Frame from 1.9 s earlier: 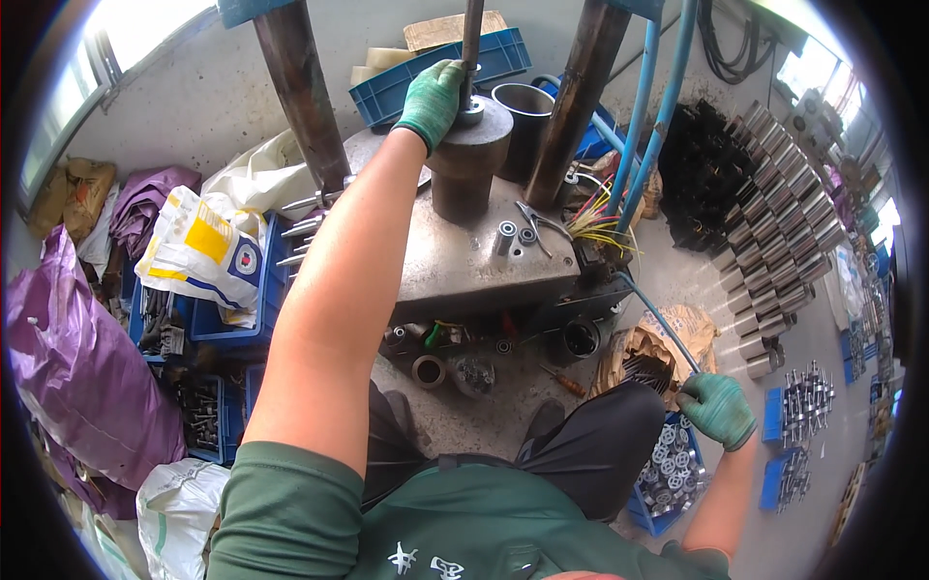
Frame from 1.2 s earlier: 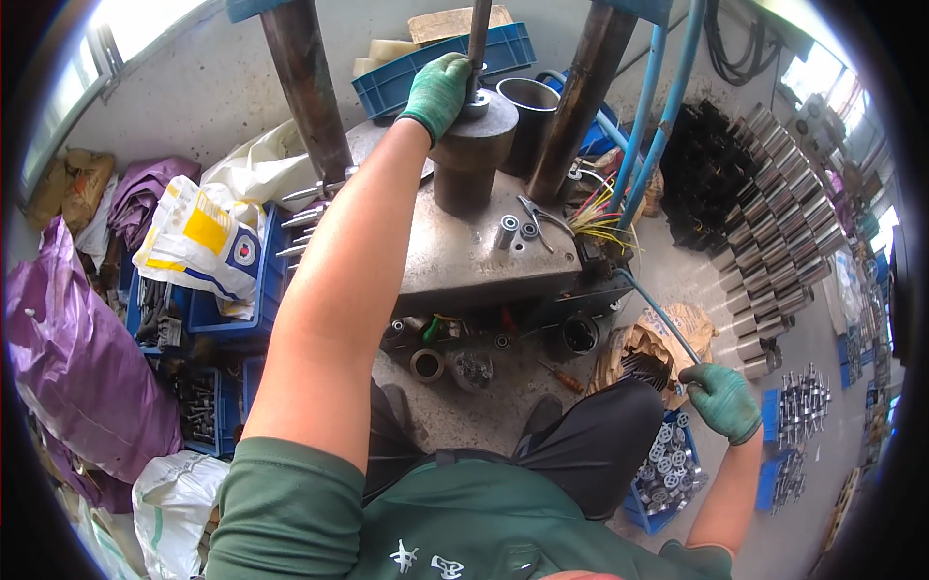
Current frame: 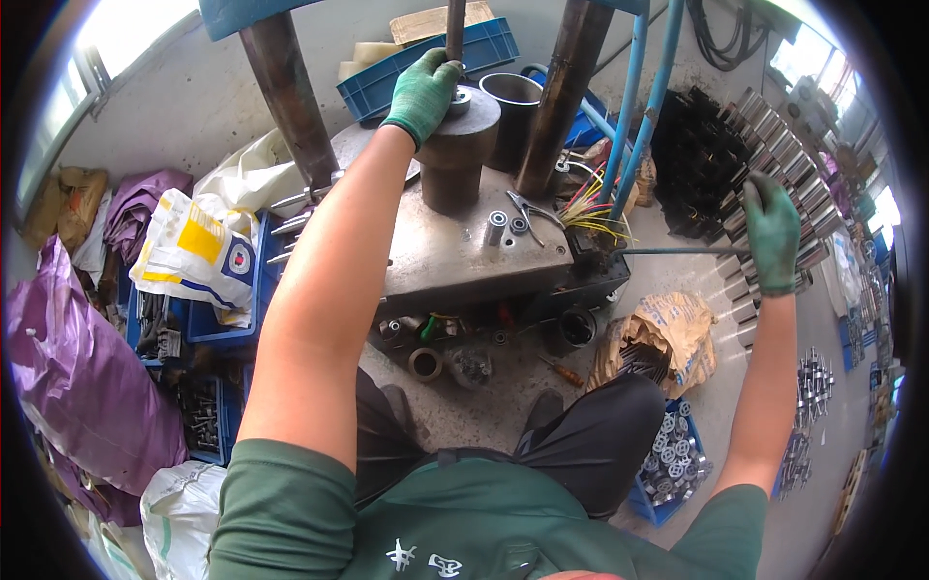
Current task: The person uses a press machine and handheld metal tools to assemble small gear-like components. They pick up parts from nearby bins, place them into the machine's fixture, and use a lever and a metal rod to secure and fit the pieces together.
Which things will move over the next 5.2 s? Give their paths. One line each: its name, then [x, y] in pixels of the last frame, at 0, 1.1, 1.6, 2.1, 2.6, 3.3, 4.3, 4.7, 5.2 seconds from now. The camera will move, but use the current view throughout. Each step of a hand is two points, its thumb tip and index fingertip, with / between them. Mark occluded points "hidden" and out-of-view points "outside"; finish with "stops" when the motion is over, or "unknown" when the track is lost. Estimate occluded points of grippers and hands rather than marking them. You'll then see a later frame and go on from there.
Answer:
blue press lever with ball knob: [694, 251] [694, 253] [691, 280] [689, 303] stops
steel sleeve tube: [456, 28] [481, 246] stops
steel shaft with fitted wheel: [456, 93] [494, 310] [495, 325] [355, 309] [339, 305] stops
left hand: [454, 64]/[458, 60] [487, 279]/[503, 293] [499, 305]/[510, 318] [327, 294]/[336, 292] [330, 314]/[330, 299] [466, 282]/[462, 250] [299, 429]/[294, 429] [320, 433]/[309, 423] [312, 418]/[314, 405]
right hand: [748, 185]/[751, 175] [742, 198]/[743, 192] [746, 262]/[748, 253] [641, 308]/[643, 285] [542, 320]/[529, 303] [527, 240]/[525, 223] [569, 241]/[565, 235] [557, 243]/[554, 233] [497, 235]/[496, 211]

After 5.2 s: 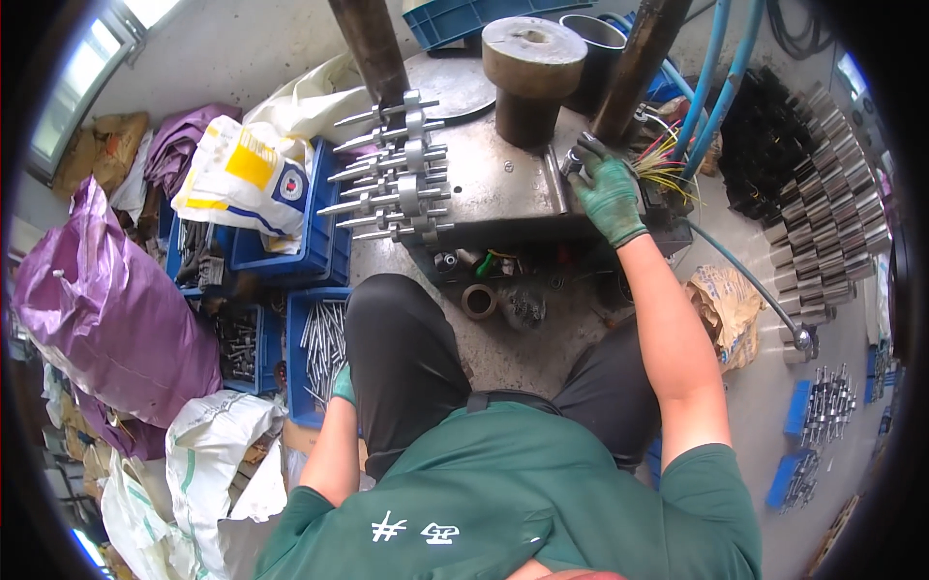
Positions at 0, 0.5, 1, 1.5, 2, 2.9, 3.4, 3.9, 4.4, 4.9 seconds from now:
steel shaft: hidden [336, 196] [585, 242] [580, 240] [570, 239] hidden hidden hidden hidden hidden
small metal ring: hidden [594, 152] [602, 188] [593, 198] hidden hidden hidden hidden hidden hidden
left hand: [359, 347]/[362, 335] [370, 232]/[357, 169] [579, 277]/[582, 263] [576, 277]/[578, 261] [560, 274]/[563, 258] [541, 300]/[548, 283] [524, 306]/[535, 293] [519, 311]/[529, 300] [518, 318]/[524, 308] [522, 327]/[527, 316]
right hand: [573, 177]/[574, 152] [594, 163]/[596, 145] [612, 191]/[602, 173] [605, 190]/[586, 193] [588, 194]/[566, 199] [689, 412]/[690, 408] [690, 460]/[693, 455] [684, 414]/[681, 414] [669, 408]/[670, 405] [673, 407]/[682, 405]

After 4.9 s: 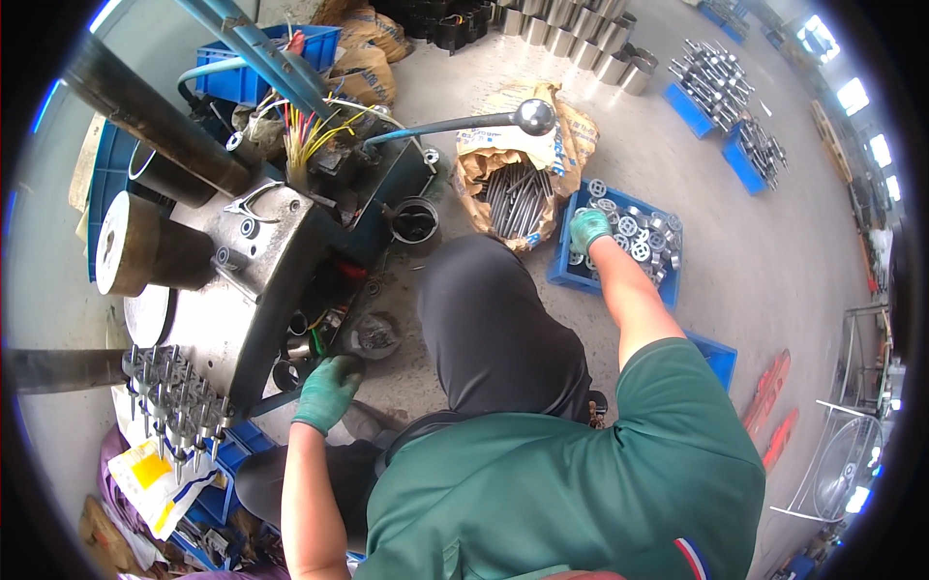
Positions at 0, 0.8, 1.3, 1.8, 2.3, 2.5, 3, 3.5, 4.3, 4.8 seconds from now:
steel shaft: hidden [662, 228] [533, 266] [310, 332] [299, 311] [313, 297] [305, 321] [308, 294] [325, 290] [320, 277]
slotted metal wheel: hidden hidden [458, 202] [302, 329] [255, 274] [268, 252] [252, 280] [255, 287] [103, 228] [112, 229]
slotted metal wheel: hidden hidden [444, 221] [302, 356] [309, 381] [300, 368] [281, 341] stops
slotted metal wheel: hidden hidden [428, 231] [262, 386] [278, 393] [279, 377] [267, 369] stops
small metal ring: hidden hidden hidden hidden hidden hidden [293, 302] [312, 299] [316, 284] [305, 268]
left hand: [360, 377]/[357, 363] [372, 371]/[366, 351] [372, 352]/[359, 322] [342, 351]/[320, 325] [283, 346]/[288, 346] [273, 351]/[280, 349] [308, 347]/[313, 341] [346, 311]/[344, 293] [343, 296]/[348, 288] [324, 279]/[334, 272]
right hand: [575, 243]/[580, 231] [613, 240]/[628, 228] [460, 221]/[471, 195] [312, 357]/[314, 327] [270, 214]/[239, 268] [282, 197]/[255, 246] [278, 262]/[254, 266] [269, 291]/[259, 256] [120, 222]/[108, 190] [117, 229]/[118, 185]

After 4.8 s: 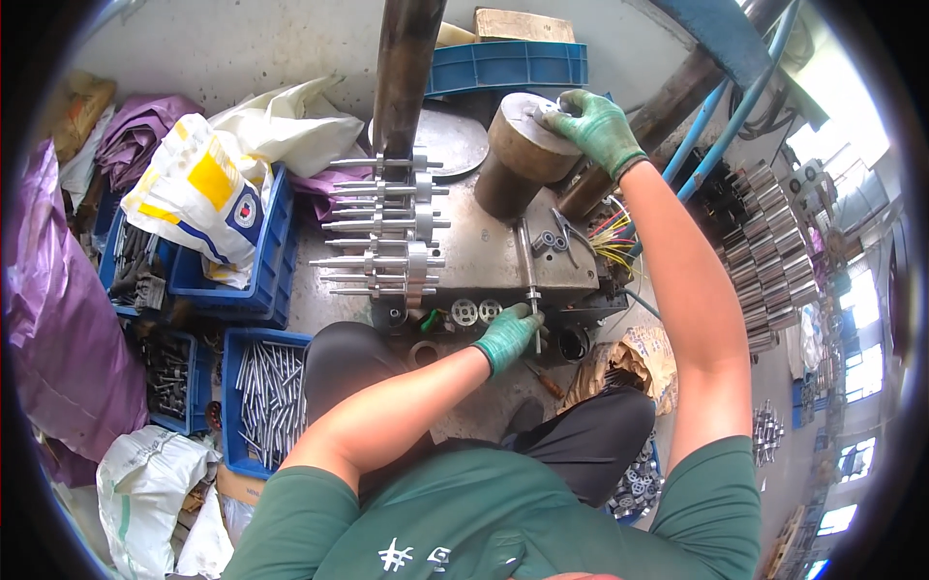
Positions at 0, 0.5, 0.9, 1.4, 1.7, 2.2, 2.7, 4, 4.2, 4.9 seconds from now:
blue press lever with ball knob: [646, 306] [646, 306] [677, 332] [680, 283] [682, 293] [669, 323] [661, 338] [660, 343] [661, 344] [668, 340]
steel sleeve tube: [527, 254] [534, 249] [531, 189] outside outside [547, 11] [560, 13] [561, 35] [559, 40] [555, 43]
steel shaft: [534, 310] [525, 312] [518, 241] [514, 67] [533, 73] [532, 84] [544, 82] [547, 87] [545, 93] [541, 94]
left hand: [540, 316]/[542, 318] [526, 326]/[524, 315] [525, 253]/[526, 222] [518, 63]/[513, 43] [538, 66]/[537, 48] [542, 80]/[539, 61] [548, 84]/[548, 57] [556, 84]/[550, 62] [558, 83]/[551, 68] [548, 80]/[547, 83]
right hand: [547, 117]/[565, 101] [684, 315]/[685, 287] [712, 368]/[718, 352] [735, 243]/[738, 232] [733, 268]/[736, 258] [700, 364]/[700, 341] [678, 406]/[674, 395] [673, 415]/[672, 411] [672, 413]/[670, 408] [686, 401]/[681, 391]

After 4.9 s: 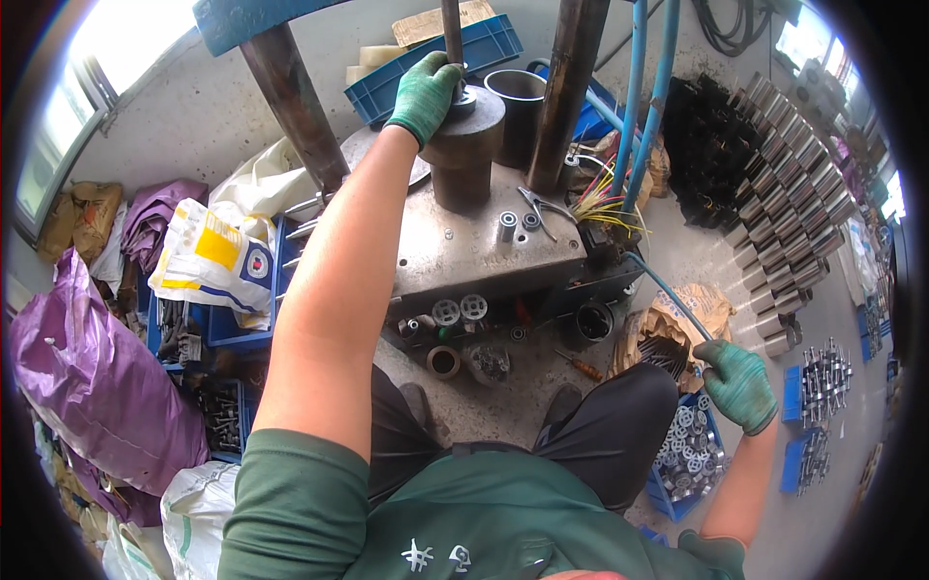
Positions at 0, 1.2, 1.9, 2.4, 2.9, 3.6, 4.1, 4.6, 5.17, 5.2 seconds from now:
blue press lever with ball knob: [675, 300] [692, 222] [692, 220] [698, 257] [697, 293] stops
steel sleeve tube: [451, 30] [446, 25] [490, 143] [491, 248] stops
steel shaft: [459, 84] [454, 84] [504, 222] [509, 302] [472, 329] [318, 173] stops
slotted metal wheel: [462, 103] [459, 105] [497, 243] [515, 319] [441, 254] [339, 166] stops
left hand: [458, 68]/[463, 70] [455, 64]/[460, 65] [506, 195]/[509, 185] [503, 278]/[517, 287] [514, 338]/[517, 324] [291, 185]/[298, 179] [458, 300]/[461, 286] [260, 371]/[258, 363] [328, 444]/[320, 440] [327, 442]/[320, 439]
right hand: [707, 369]/[701, 357] [728, 135]/[734, 128] [721, 139]/[724, 139] [741, 217]/[745, 209] [639, 327]/[644, 297] [534, 299]/[523, 283] [548, 234]/[543, 215] [524, 224]/[520, 205] [562, 237]/[558, 221] [564, 237]/[559, 221]

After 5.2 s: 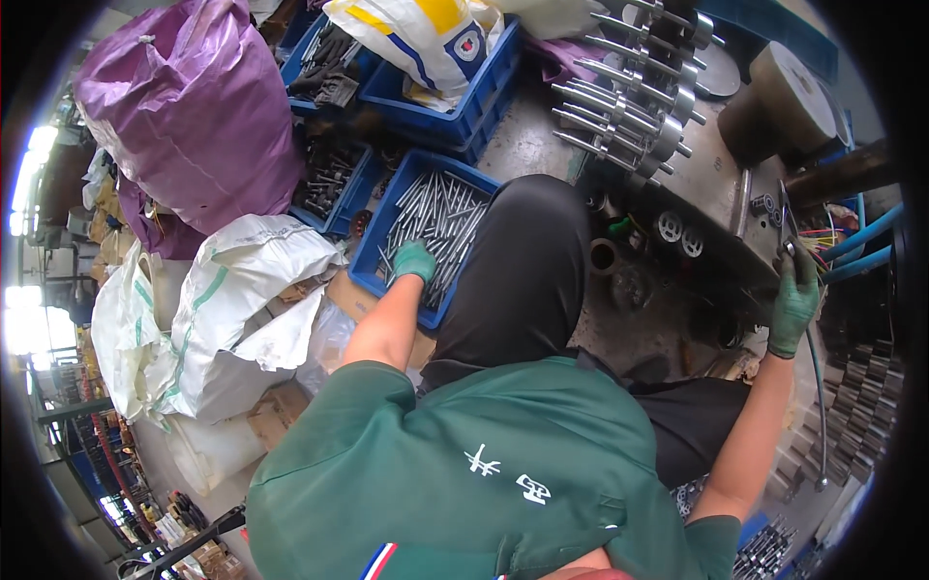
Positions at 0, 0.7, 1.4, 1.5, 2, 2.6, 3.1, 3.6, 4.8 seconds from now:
steel shaft: hidden hidden [724, 216] [762, 238] [729, 291] [738, 283] [727, 276] [730, 278] [708, 267]
left hand: [426, 253]/[419, 246] [435, 254]/[433, 257] [729, 223]/[735, 202] [755, 276]/[757, 266] [718, 312]/[718, 306] [718, 302]/[723, 288] [704, 290]/[710, 275] [707, 298]/[713, 284] [682, 243]/[637, 217]
right hand: [785, 257]/[791, 242] [768, 281]/[773, 265] [783, 271]/[784, 246] [784, 274]/[786, 245] [769, 284]/[776, 251] [777, 267]/[764, 247] [769, 269]/[755, 245] [766, 260]/[752, 242] [712, 287]/[718, 257]

